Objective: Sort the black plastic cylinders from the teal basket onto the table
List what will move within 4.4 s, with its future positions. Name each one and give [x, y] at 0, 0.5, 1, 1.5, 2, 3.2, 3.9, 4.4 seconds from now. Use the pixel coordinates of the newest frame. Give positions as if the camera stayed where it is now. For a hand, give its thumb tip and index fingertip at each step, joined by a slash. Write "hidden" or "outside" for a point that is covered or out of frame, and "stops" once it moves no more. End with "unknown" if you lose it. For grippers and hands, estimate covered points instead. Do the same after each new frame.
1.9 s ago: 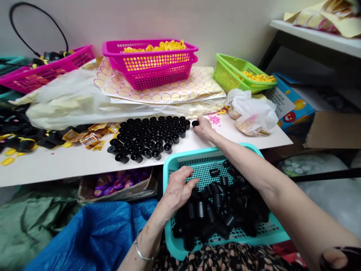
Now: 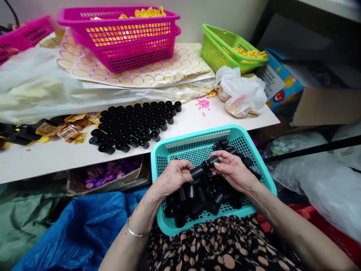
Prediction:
black plastic cylinder: [213, 160] [212, 162] [210, 159] [203, 168] [200, 166] [197, 167] [183, 118] [178, 116]
black plastic cylinder: [197, 173] [198, 171] [196, 166] [193, 160] [189, 162] [191, 163] hidden hidden
left hand: [195, 178]/[195, 175] [199, 177]/[200, 169] [198, 161]/[199, 161] [187, 155]/[188, 157] [186, 159]/[185, 160] [194, 162]/[189, 157] [183, 162]/[180, 158] [183, 164]/[181, 160]
right hand: [214, 165]/[212, 156] [212, 166]/[211, 157] [209, 165]/[211, 156] [203, 177]/[205, 165] [202, 174]/[204, 165] [190, 178]/[190, 157] [184, 124]/[182, 118] [179, 122]/[179, 115]

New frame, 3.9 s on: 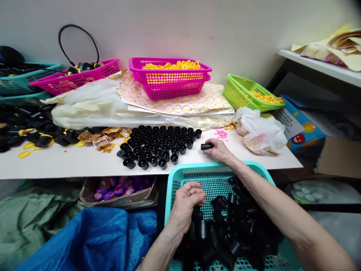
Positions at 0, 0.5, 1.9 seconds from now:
left hand: [206, 193]/[202, 188] [204, 195]/[201, 190] [206, 204]/[204, 212]
right hand: [206, 151]/[204, 145] [201, 148]/[201, 141] [235, 215]/[227, 201]

